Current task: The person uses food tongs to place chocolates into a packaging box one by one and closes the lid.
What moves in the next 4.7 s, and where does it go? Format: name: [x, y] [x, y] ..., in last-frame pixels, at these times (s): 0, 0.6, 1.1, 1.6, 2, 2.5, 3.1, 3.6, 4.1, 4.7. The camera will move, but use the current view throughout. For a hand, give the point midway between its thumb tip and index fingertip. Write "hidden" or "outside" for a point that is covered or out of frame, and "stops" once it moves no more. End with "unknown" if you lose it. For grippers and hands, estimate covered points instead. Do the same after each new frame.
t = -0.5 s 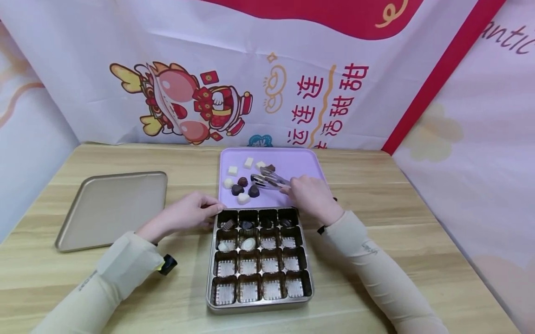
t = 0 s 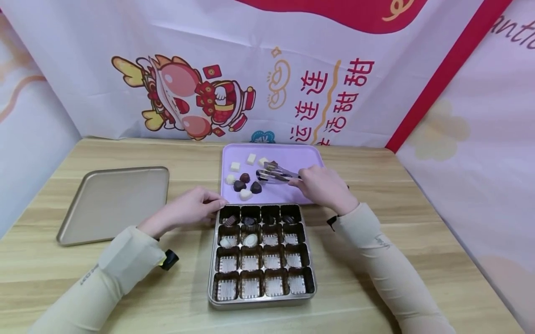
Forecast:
metal food tongs: [283, 174] [303, 191] [301, 227] [301, 225] [303, 221] [304, 193] [269, 187] [266, 187] [273, 188] [297, 183]
white rectangular chocolate: hidden [274, 188] [270, 230] [271, 228] [270, 237] stops
white heart-shaped chocolate: [246, 194] [246, 194] [246, 194] [246, 194] [246, 194] [246, 194] [246, 194] [246, 192] [250, 191] [272, 181]
right hand: [292, 184] [319, 200] [317, 228] [319, 230] [321, 226] [319, 201] [285, 192] [278, 191] [285, 194] [314, 191]

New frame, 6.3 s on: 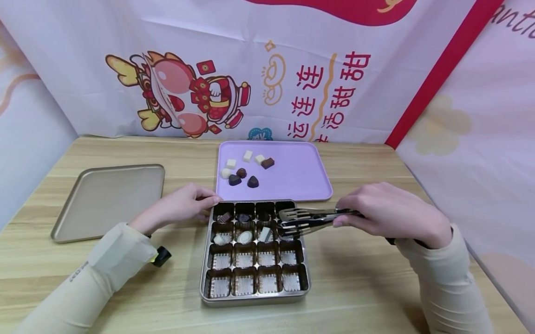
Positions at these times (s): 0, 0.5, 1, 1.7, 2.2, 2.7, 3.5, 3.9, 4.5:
metal food tongs: [318, 219] [317, 209] [307, 178] [281, 168] [271, 180] [269, 178] [269, 177] [274, 173] [278, 170]
white heart-shaped chocolate: [288, 223] [286, 235] stops
dark heart-shaped chocolate: [252, 182] [252, 182] [252, 182] [252, 182] [252, 182] [252, 180] [252, 179] [256, 174] [258, 171]
right hand: [336, 225] [335, 216] [322, 187] [295, 177] [283, 185] [282, 185] [281, 185] [286, 181] [292, 178]

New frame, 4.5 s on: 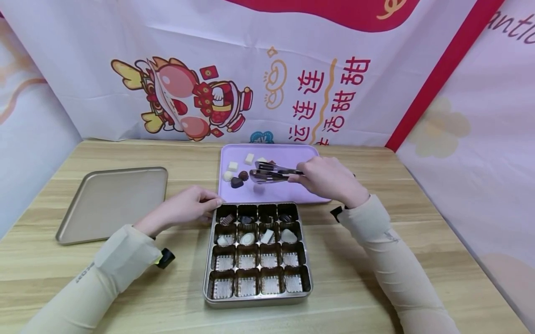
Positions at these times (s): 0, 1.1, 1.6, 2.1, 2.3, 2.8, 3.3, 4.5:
metal food tongs: [280, 173] [250, 234] [247, 245] [246, 245] [254, 228] [289, 163] [291, 163] [279, 175]
dark heart-shaped chocolate: [260, 173] [224, 240] [223, 255] [225, 261] stops
right hand: [294, 181] [277, 233] [271, 243] [272, 241] [279, 224] [301, 172] [302, 171] [290, 182]

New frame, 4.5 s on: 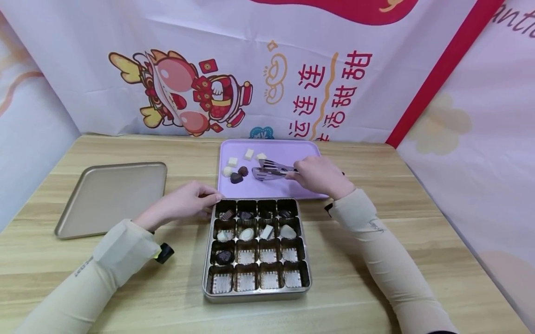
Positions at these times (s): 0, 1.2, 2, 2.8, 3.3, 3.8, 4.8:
metal food tongs: [278, 171] [278, 174] [288, 180] [279, 171] [283, 184] [272, 228] [271, 230]
brown rectangular chocolate: [265, 170] [264, 175] [274, 181] [261, 172] [258, 187] [246, 235] [246, 255]
right hand: [290, 178] [295, 181] [302, 189] [294, 179] [305, 191] [299, 227] [295, 232]

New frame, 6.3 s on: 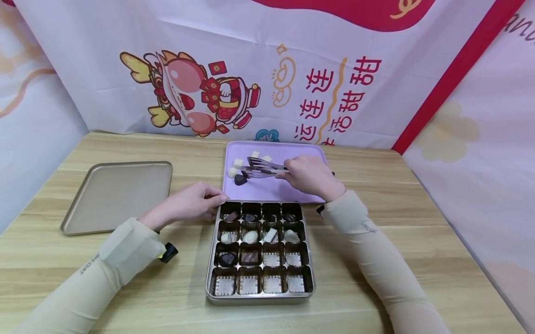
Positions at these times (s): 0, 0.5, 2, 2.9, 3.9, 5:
metal food tongs: [269, 168] [269, 171] [301, 224] [300, 236] [260, 172] [267, 170]
round brown chocolate: [247, 173] [251, 172] [273, 230] [273, 259] stops
right hand: [280, 177] [281, 177] [322, 226] [319, 234] [272, 176] [280, 177]

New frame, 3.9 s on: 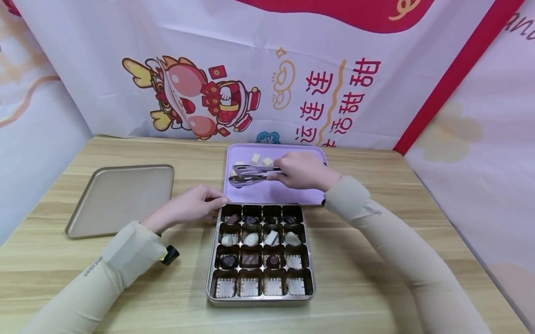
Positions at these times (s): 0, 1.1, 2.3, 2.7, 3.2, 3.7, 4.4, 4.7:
metal food tongs: [260, 174] [267, 173] [307, 182] [320, 205] [327, 241] [325, 243] [306, 176] [291, 161]
dark heart-shaped chocolate: [239, 181] [247, 175] [284, 182] [293, 206] [296, 249] [295, 259] stops
right hand: [272, 178] [279, 179] [322, 192] [336, 213] [347, 245] [341, 246] [318, 187] [301, 171]

